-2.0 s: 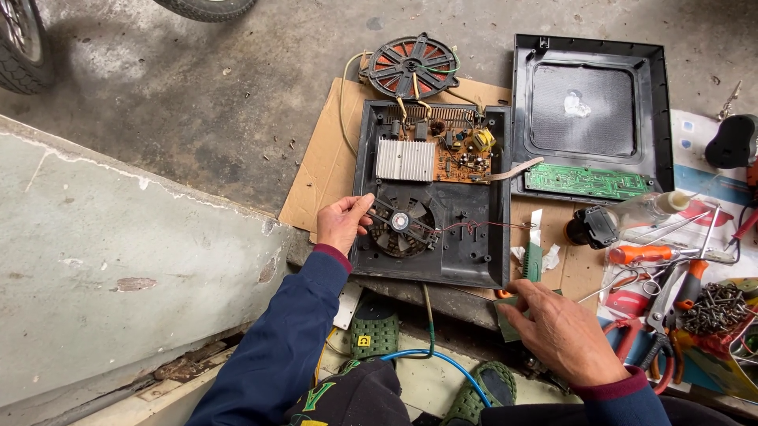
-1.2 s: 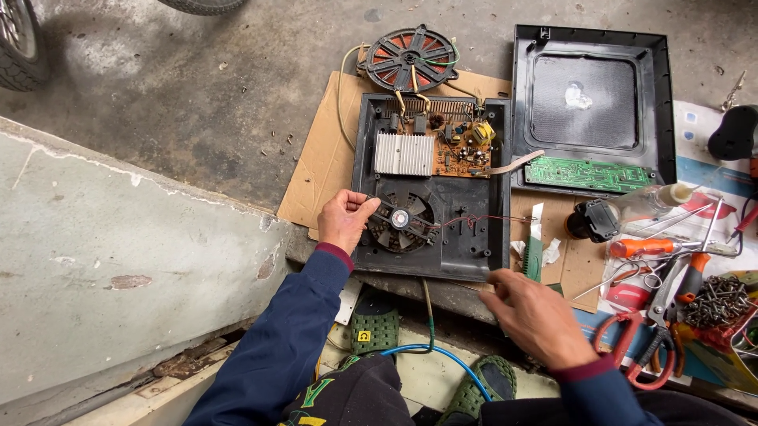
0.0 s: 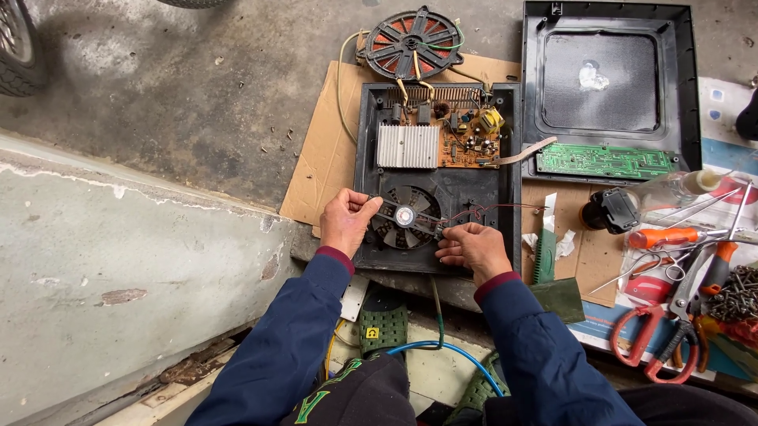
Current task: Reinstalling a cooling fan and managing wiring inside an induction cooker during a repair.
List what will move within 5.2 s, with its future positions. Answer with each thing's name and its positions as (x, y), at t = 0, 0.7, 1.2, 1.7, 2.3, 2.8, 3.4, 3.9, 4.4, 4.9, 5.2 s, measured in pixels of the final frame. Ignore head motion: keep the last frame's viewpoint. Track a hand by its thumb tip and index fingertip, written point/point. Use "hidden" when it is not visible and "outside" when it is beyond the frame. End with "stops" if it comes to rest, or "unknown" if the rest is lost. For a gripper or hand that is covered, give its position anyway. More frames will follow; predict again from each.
left hand: (378, 202)/(367, 203) (378, 199)/(368, 202) (373, 194)/(369, 197) (366, 201)/(367, 197) (363, 205)/(366, 200) (363, 208)/(366, 202) (361, 208)/(366, 200) (363, 209)/(366, 200) stops
right hand: (446, 232)/(449, 237) (446, 229)/(447, 233) (447, 229)/(446, 233) (451, 229)/(448, 230) (436, 246)/(450, 220) stops

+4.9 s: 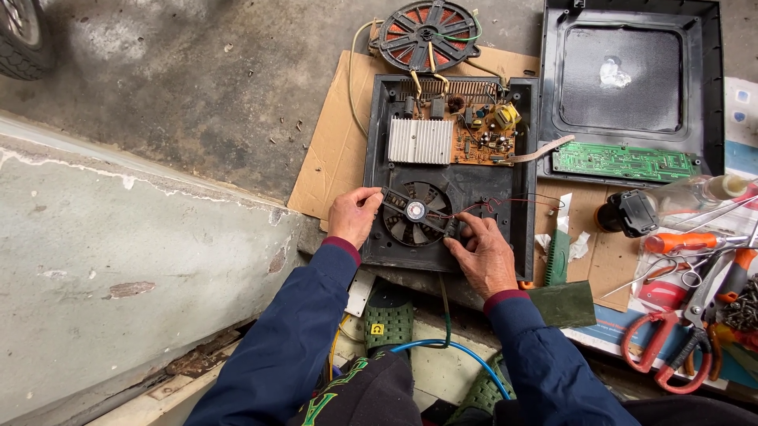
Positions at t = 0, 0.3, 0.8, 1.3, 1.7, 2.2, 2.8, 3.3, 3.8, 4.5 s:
right hand: (448, 244)/(459, 220) (448, 244)/(459, 220) (448, 245)/(459, 220) (448, 246)/(459, 221) (449, 247)/(461, 220) (598, 277)/(621, 226) (664, 283)/(683, 252) (626, 273)/(636, 225) stops

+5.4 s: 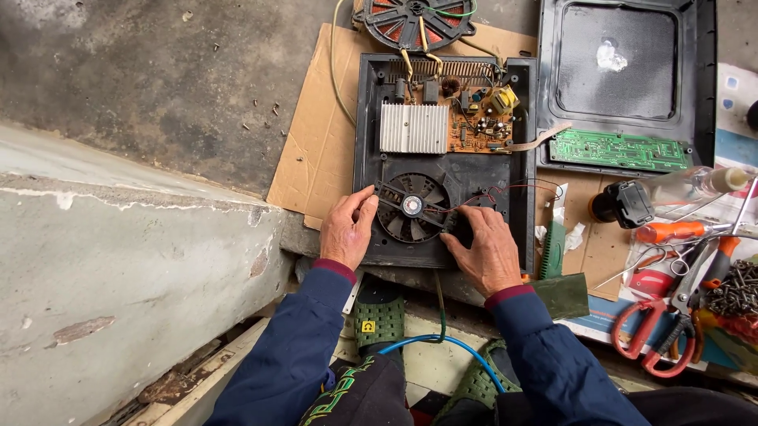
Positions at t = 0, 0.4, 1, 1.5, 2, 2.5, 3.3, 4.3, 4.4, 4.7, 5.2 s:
black cooling fan with bracket: (412, 206) (412, 206) (412, 207) (412, 209) (414, 213) (412, 213) (422, 223) stops
left hand: (374, 201)/(373, 190) (375, 203)/(373, 189) (375, 204)/(374, 190) (371, 206)/(372, 195) (372, 204)/(373, 201) (370, 205)/(371, 204) (349, 174)/(346, 189) (344, 203)/(345, 248) (361, 208)/(358, 232) (397, 217)/(367, 218) (404, 217)/(383, 261)
right hand: (443, 238)/(459, 210) (445, 236)/(457, 210) (446, 235)/(457, 212) (504, 266)/(524, 214) (670, 296)/(690, 260) (646, 296)/(650, 269) outside (483, 303)/(496, 285) (478, 304)/(489, 276) (550, 321)/(562, 334) (519, 338)/(532, 314)

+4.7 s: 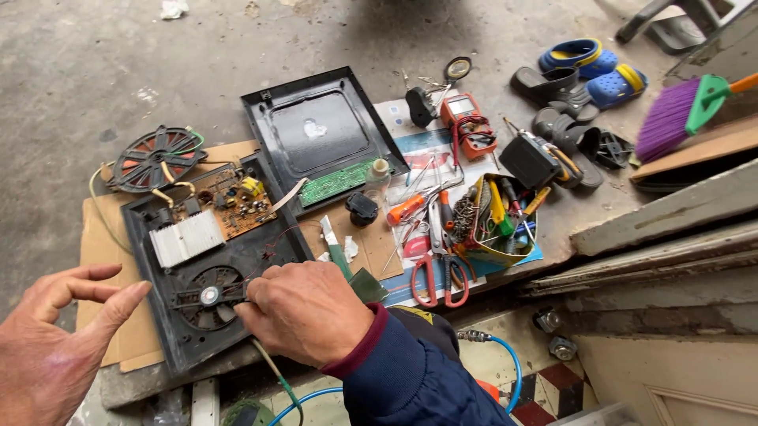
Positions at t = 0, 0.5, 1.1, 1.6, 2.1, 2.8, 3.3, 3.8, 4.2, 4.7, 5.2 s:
black cooling fan with bracket: (210, 296) (210, 296) (210, 296) (210, 296) (210, 296) (229, 296) (229, 296) (227, 296) stops
left hand: (141, 301)/(117, 315) (124, 296)/(120, 336) (108, 305)/(89, 329) (65, 309)/(59, 339) outside/(12, 364) (180, 310)/(185, 305) (187, 311)/(190, 306) (186, 310)/(189, 305) (187, 309)/(190, 304) (189, 308)/(192, 303) (181, 307)/(182, 300)
right hand: (248, 307)/(276, 312) (267, 334)/(270, 313) (273, 354)/(277, 340) (295, 351)/(285, 314) (304, 349)/(297, 311) (369, 316)/(371, 289) (390, 316)/(387, 289) (404, 320)/(388, 288) (393, 316)/(382, 285) (379, 316)/(379, 286) (337, 293)/(331, 284)

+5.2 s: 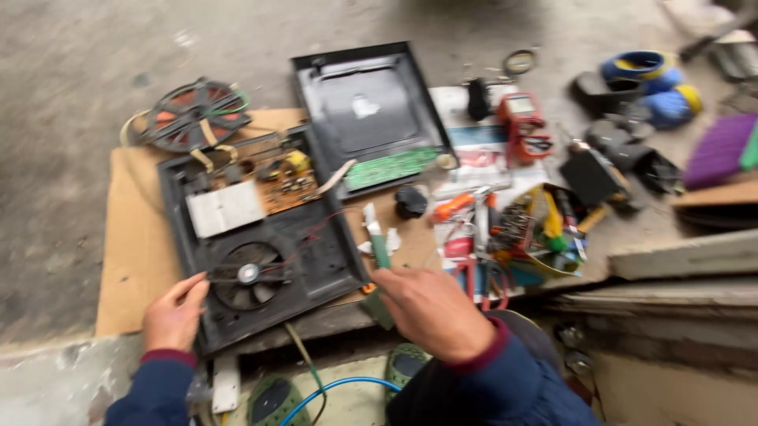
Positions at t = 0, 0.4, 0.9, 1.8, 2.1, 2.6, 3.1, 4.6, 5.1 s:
orange and black cordless drill: (598, 175) (598, 175) (598, 175) (598, 175) (599, 160) (608, 150) (594, 154) stops
yellow tray of screws: (515, 225) (515, 225) (515, 225) (515, 225) (515, 225) (515, 225) (515, 225) (534, 223) (529, 236)
left hand: (201, 287)/(202, 278) (136, 285)/(142, 269) (371, 310)/(369, 268) (410, 346)/(410, 326) (410, 351)/(410, 331) (409, 357)/(409, 337) (430, 356)/(430, 338) (533, 258)/(514, 250) (531, 277)/(513, 270)
right hand: (387, 298)/(381, 287) (486, 268)/(487, 267) (545, 254)/(537, 255) (580, 242)/(571, 243) (595, 181)/(621, 170) (606, 171)/(622, 172) (595, 257)/(595, 264) (563, 272)/(557, 273) (573, 282)/(557, 283)

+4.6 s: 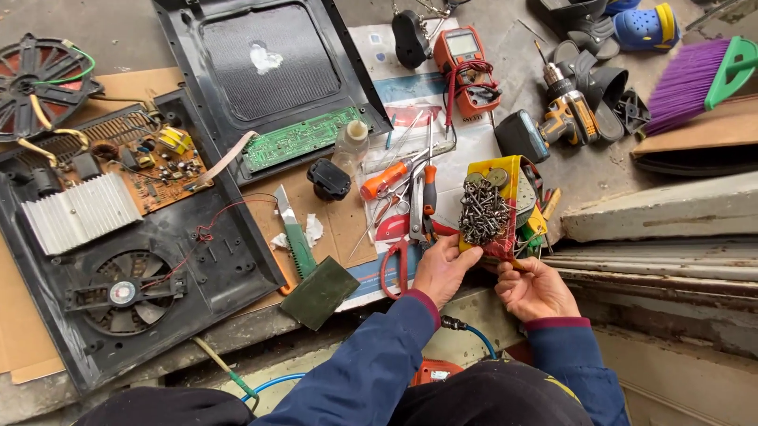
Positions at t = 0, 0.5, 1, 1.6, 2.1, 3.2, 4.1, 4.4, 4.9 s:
yellow tray of screws: (487, 208) (480, 221) (478, 227) (484, 225) (479, 225) stops
left hand: (485, 251)/(464, 237) (483, 273)/(463, 259) (483, 284)/(464, 271) (463, 273)/(457, 261) (448, 228)/(452, 220) (454, 221)/(457, 222) (449, 220)/(454, 224) stops

